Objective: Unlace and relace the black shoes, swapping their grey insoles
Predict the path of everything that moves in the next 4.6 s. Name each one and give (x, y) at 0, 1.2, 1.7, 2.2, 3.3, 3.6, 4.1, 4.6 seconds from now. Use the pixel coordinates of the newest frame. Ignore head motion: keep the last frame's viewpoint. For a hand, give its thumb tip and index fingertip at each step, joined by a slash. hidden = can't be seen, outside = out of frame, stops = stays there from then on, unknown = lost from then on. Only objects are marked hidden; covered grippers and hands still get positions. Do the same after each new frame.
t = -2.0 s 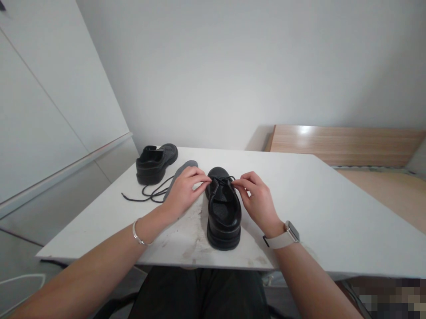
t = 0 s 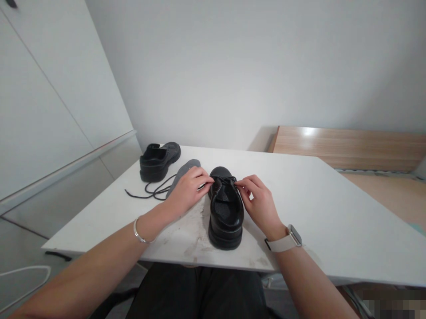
black shoelace: (224, 181) (226, 180) (222, 182) (225, 178) (221, 171) (222, 179) (221, 184) (221, 186)
left hand: (211, 183)/(215, 184) (213, 183)/(218, 184) (209, 185)/(218, 185) (220, 156)/(223, 159) (231, 144)/(228, 139) (209, 142)/(207, 146) (201, 179)/(203, 179) (209, 192)/(211, 195)
right hand: (240, 188)/(234, 187) (239, 187)/(232, 186) (238, 187)/(228, 184) (234, 161)/(231, 164) (226, 148)/(227, 145) (245, 145)/(247, 151) (247, 179)/(246, 180) (237, 192)/(234, 194)

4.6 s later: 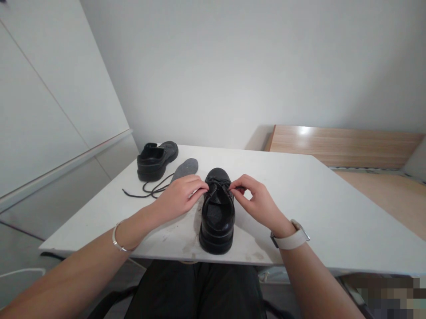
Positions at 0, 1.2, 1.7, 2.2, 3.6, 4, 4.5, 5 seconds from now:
black shoelace: (218, 184) (219, 183) (217, 183) (219, 183) (223, 172) (218, 174) (220, 183) (222, 184)
left hand: (206, 190)/(209, 193) (209, 189)/(211, 189) (208, 189)/(210, 189) (210, 189)/(215, 188) (222, 160)/(219, 161) (225, 180)/(224, 183) (215, 184)/(219, 188) (211, 172)/(206, 173)
right hand: (234, 190)/(231, 192) (231, 190)/(226, 191) (231, 190)/(226, 191) (229, 190)/(222, 190) (226, 156)/(222, 159) (223, 158)/(215, 163) (218, 176)/(217, 182) (242, 173)/(239, 178)

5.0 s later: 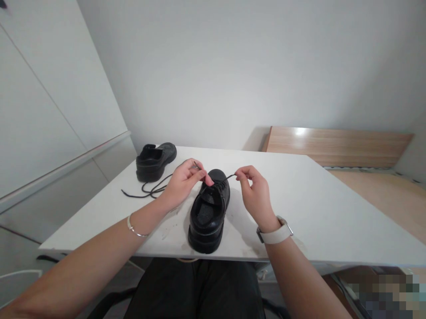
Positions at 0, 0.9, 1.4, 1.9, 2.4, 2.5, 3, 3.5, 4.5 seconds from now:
black leather shoe: (209, 213) (209, 213) (209, 213) (209, 213) (209, 213) (209, 213) (210, 209) (263, 177) (294, 180)
black leather shoe: (155, 162) (155, 162) (155, 162) (155, 162) (155, 162) (155, 162) (156, 161) (155, 162) (209, 193)
black shoelace: (219, 183) (218, 185) (218, 187) (217, 185) (209, 188) (210, 187) (290, 163) stops
left hand: (208, 172)/(203, 173) (218, 184)/(216, 187) (214, 186)/(216, 186) (214, 182)/(216, 184) (200, 188)/(200, 189) (200, 188)/(199, 184) (156, 169)/(155, 158) (157, 166)/(151, 166) (218, 216)/(213, 223)
right hand: (238, 172)/(235, 177) (225, 184)/(218, 187) (224, 185)/(215, 183) (217, 183)/(213, 182) (221, 189)/(221, 190) (222, 187)/(220, 188) (191, 241)/(203, 233) (271, 191)/(269, 191) (268, 177)/(265, 170)

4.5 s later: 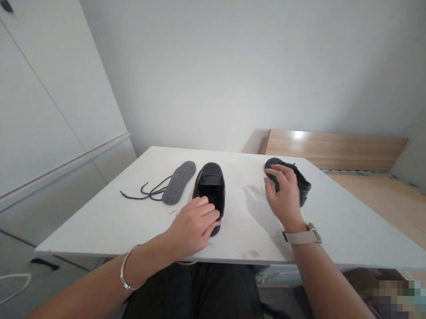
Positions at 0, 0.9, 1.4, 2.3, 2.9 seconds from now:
grey insole: (179, 183) (181, 182) (186, 157) (251, 182) (254, 190)
left hand: (218, 217)/(213, 225) (186, 183)/(180, 170) (187, 159)/(181, 147) (215, 174)/(217, 175) (213, 172)/(217, 168)
right hand: (267, 179)/(265, 172) (227, 170)/(221, 171) (219, 171)/(219, 160) (247, 185)/(246, 188) (237, 189)/(249, 198)

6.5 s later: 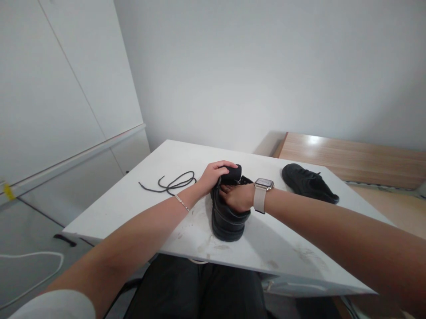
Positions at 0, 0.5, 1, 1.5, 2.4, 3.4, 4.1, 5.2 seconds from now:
black shoelace: (170, 185) (170, 185) (170, 185) (170, 185) (170, 187) (206, 241) (257, 256) (224, 161)
left hand: (228, 174)/(236, 169) (229, 174)/(237, 169) (229, 173)/(236, 169) (233, 171)/(239, 167) (160, 190)/(162, 189) (208, 234)/(203, 227) (214, 197)/(205, 198) (125, 125)/(135, 125)
right hand: (229, 208)/(217, 193) (228, 204)/(219, 195) (216, 194)/(217, 192) (232, 207)/(230, 206) (277, 219)/(270, 218) (205, 236)/(208, 206) (271, 152)/(269, 167) (319, 155)/(311, 158)

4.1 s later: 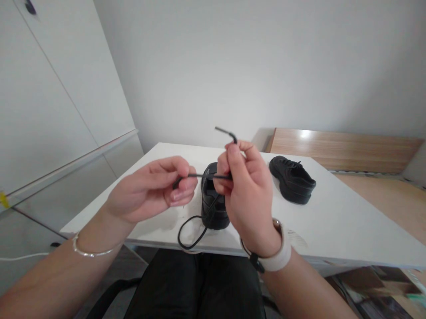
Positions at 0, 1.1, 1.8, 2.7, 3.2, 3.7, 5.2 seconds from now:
black shoelace: (198, 204) (205, 156) (214, 169) (219, 168) stops
left hand: (183, 177)/(178, 180) (114, 129)/(124, 128) (179, 150)/(177, 151) (205, 175)/(204, 177) (206, 174)/(207, 176) (208, 173)/(209, 175) (207, 173)/(213, 171)
right hand: (229, 139)/(233, 153) (297, 145)/(290, 148) (246, 164)/(247, 166) (233, 172)/(235, 174) (231, 171)/(232, 173) (229, 170)/(231, 172) (230, 174)/(234, 176)

